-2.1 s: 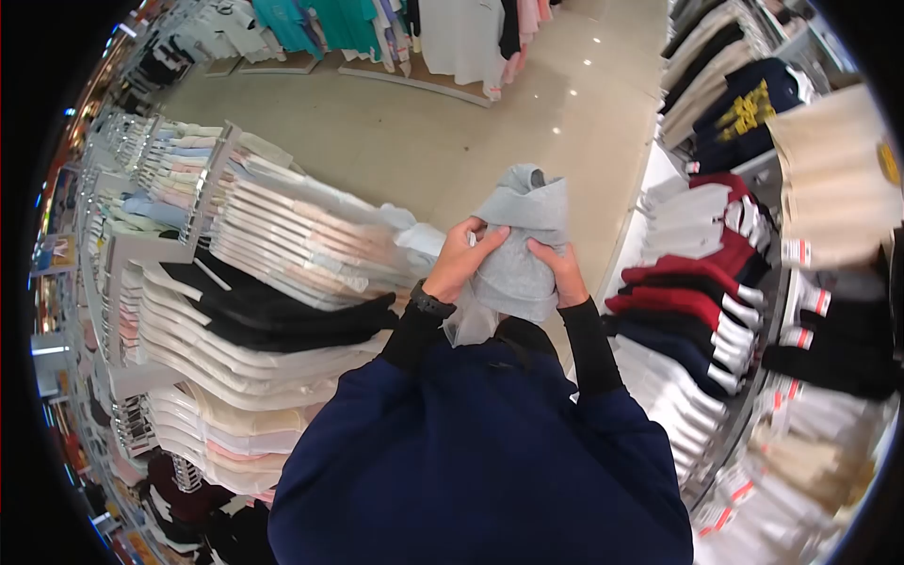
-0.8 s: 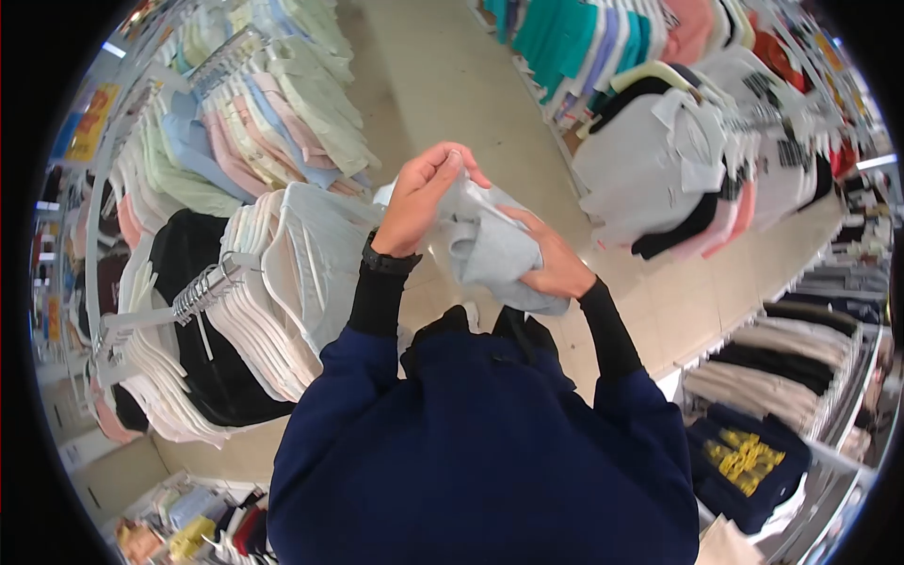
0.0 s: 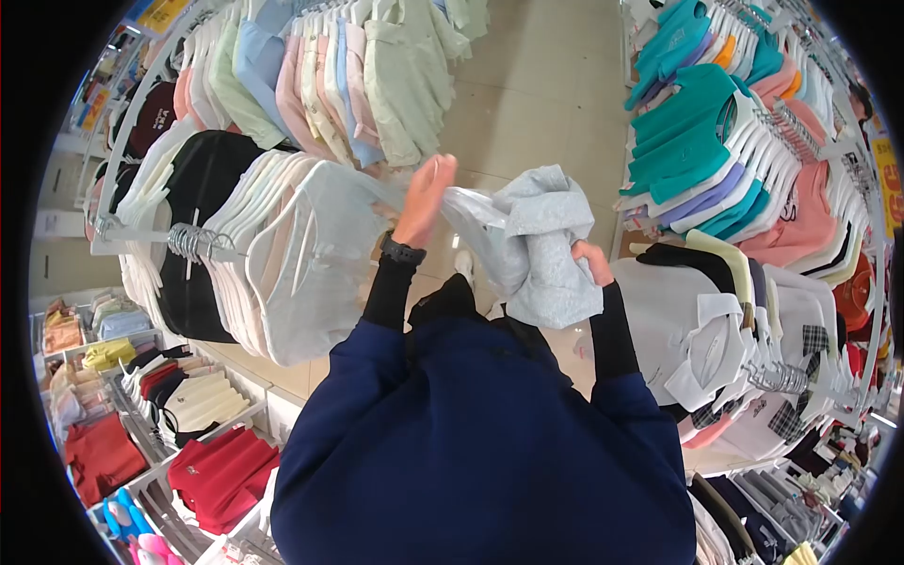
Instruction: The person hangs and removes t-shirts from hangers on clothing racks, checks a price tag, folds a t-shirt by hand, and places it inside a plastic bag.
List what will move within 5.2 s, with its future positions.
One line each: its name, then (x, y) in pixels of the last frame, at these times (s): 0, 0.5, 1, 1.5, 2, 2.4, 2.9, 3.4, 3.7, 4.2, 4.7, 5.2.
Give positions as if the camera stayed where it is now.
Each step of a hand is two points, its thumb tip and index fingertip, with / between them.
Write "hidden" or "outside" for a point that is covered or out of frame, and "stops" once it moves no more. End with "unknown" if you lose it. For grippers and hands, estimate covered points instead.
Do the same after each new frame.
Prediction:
gray t-shirt: (548, 243) (552, 168) (549, 93) (548, 17) (519, 17) outside (499, 0) outside outside outside outside hidden
translucent white plastic bag: (480, 233) (481, 148) (489, 79) outside outside outside outside outside outside outside outside outside
left hand: (453, 164)/(444, 179) (452, 111)/(457, 109) (494, 51)/(485, 58) outside outside outside outside outside outside outside outside outside
right hand: (568, 254)/(550, 244) (568, 174)/(555, 170) (565, 94)/(559, 95) (543, 26)/(553, 11) (531, 20)/(528, 15) (515, 4)/outside (515, 3)/outside outside outside outside outside unknown

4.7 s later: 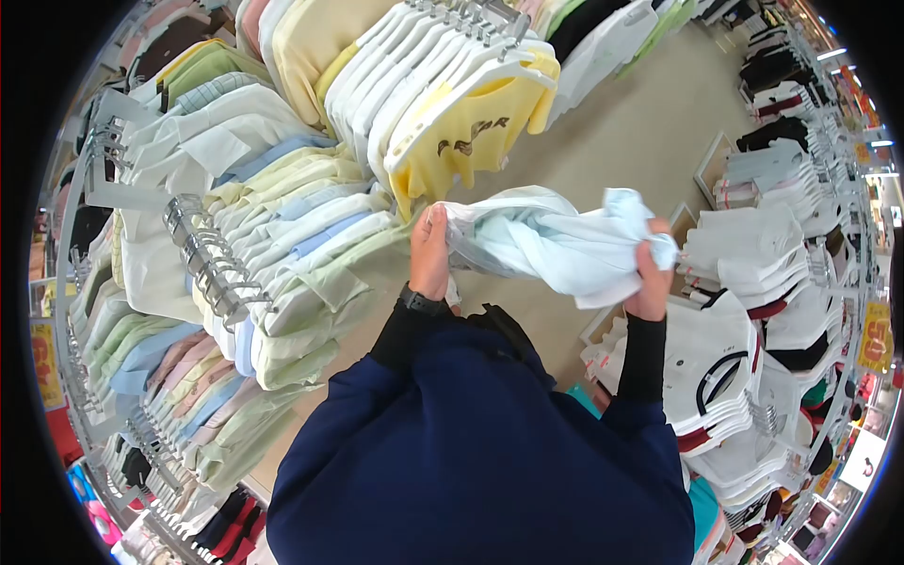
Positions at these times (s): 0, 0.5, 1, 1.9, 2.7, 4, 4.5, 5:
translucent white plastic bag: (487, 226) (495, 225) (542, 245) (542, 242) (597, 233) (544, 229) (559, 241) (575, 278)
light blue printed t-shirt: (579, 247) (665, 191) (714, 127) (612, 122) (549, 173) (584, 134) (504, 183) (490, 220)
left hand: (437, 206)/(456, 211) (463, 193)/(474, 199) (550, 209)/(539, 188) (488, 207)/(490, 208) (564, 187)/(564, 187) (447, 195)/(450, 193) (419, 212)/(445, 198) (437, 255)/(448, 218)
right hand: (637, 244)/(640, 231) (792, 112)/(763, 84) (779, 62)/(744, 34) (676, 79)/(671, 73) (578, 209)/(568, 157) (649, 99)/(632, 90) (587, 166)/(590, 163) (492, 188)/(473, 179)

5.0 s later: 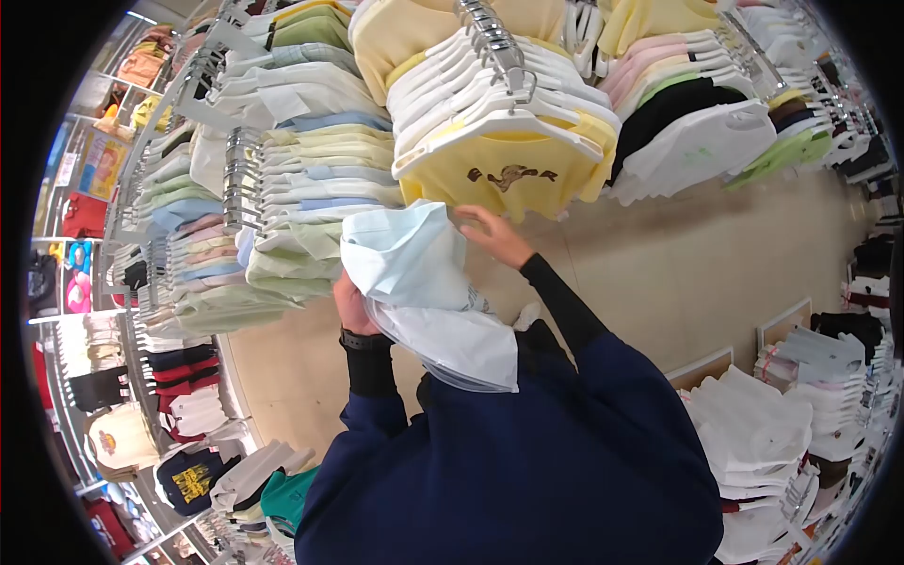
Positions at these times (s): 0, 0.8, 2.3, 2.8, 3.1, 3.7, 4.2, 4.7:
translucent white plastic bag: (459, 346) (371, 321) (525, 288) (503, 295) (482, 307) (457, 304) (477, 285) (531, 301)
light blue printed t-shirt: (410, 257) (369, 256) (486, 226) (490, 247) (467, 263) (428, 262) (450, 242) (452, 244)
white plastic hanger: (506, 121) (506, 121) (506, 121) (506, 122) (499, 128) (520, 208) (524, 263) (500, 258)
left hand: (348, 262)/(373, 239) (309, 266)/(293, 257) (486, 239)/(468, 220) (457, 244)/(455, 234) (439, 263)/(437, 258) (385, 246)/(385, 256) (422, 234)/(411, 227) (500, 258)/(492, 240)
right hand: (463, 231)/(459, 215) (433, 232)/(442, 237) (473, 226)/(481, 231) (528, 142)/(534, 119) (523, 136)/(528, 114) (581, 225)/(582, 210) (547, 281)/(540, 262) (514, 268)/(507, 235)

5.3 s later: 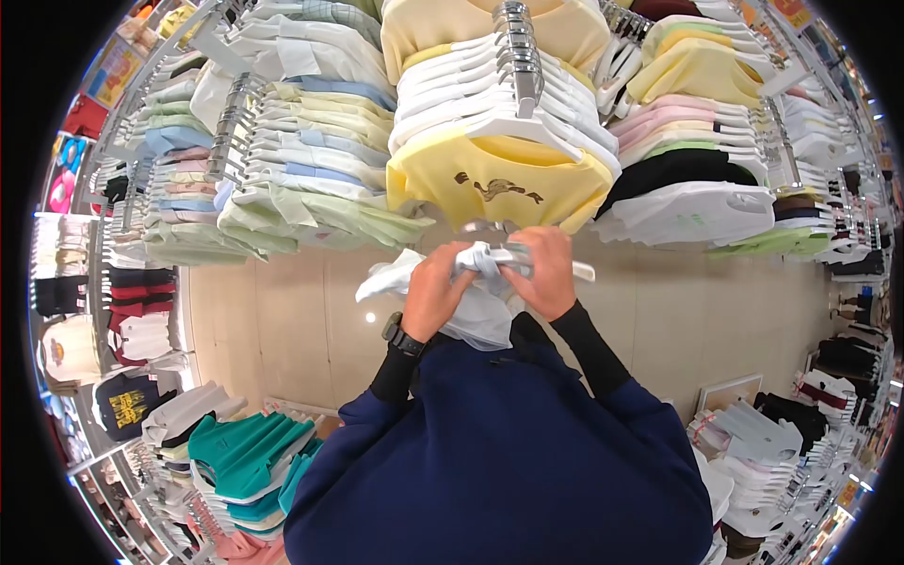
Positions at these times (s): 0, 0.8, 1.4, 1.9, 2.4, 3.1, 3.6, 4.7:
translucent white plastic bag: (479, 318) (461, 319) (439, 317) (464, 320) (463, 318) (437, 284) (453, 274) (409, 301)
light blue printed t-shirt: (473, 271) (446, 267) (447, 263) (461, 258) (461, 265) (498, 231) (504, 218) (508, 209)
white plastic hanger: (487, 257) (439, 256) (427, 255) (443, 250) (453, 237) (523, 173) (510, 162) (504, 145)
left hand: (473, 273)/(469, 248) (412, 274)/(406, 258) (403, 277)/(396, 258) (430, 270)/(422, 249) (447, 252)/(446, 230) (411, 210)/(401, 193) (434, 193)/(423, 178) (376, 242)/(366, 237)
right hand: (509, 252)/(523, 242) (517, 237)/(525, 226) (560, 214)/(559, 199) (533, 235)/(520, 221) (526, 255)/(520, 234) (573, 206)/(585, 186) (557, 188)/(564, 168) (641, 232)/(640, 228)

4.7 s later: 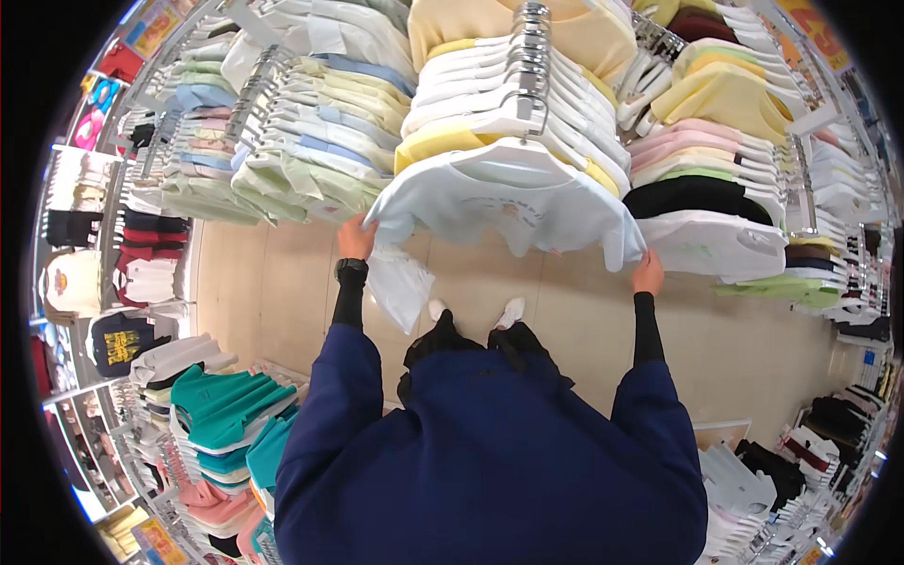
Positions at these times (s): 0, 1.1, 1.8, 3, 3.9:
gray t-shirt: hidden (234, 318) (184, 270) hidden (124, 222)
translucent white plastic bag: (400, 285) (231, 316) (185, 258) (140, 256) (128, 239)
light blue printed t-shirt: (506, 209) (293, 263) hidden hidden hidden
left hand: (377, 223)/(369, 217) (207, 313)/(199, 296) (177, 276)/(180, 272) (125, 263)/(127, 262) (121, 247)/(122, 244)
right hand: (644, 255)/(645, 250) (243, 295)/(246, 291) (194, 262)/(185, 266) (145, 273)/(144, 272) (123, 220)/(126, 210)

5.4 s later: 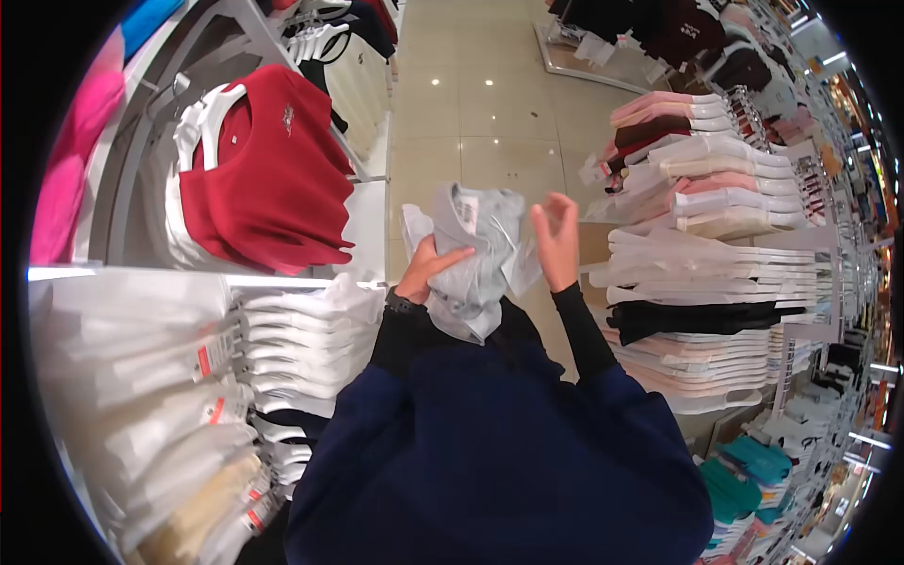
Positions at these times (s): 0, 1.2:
gray t-shirt: (476, 254) (588, 56)
translucent white plastic bag: (459, 311) (518, 95)
left hand: (470, 253)/(470, 237) (506, 41)/(512, 50)
right hand: (538, 211)/(550, 199) (593, 57)/(593, 56)

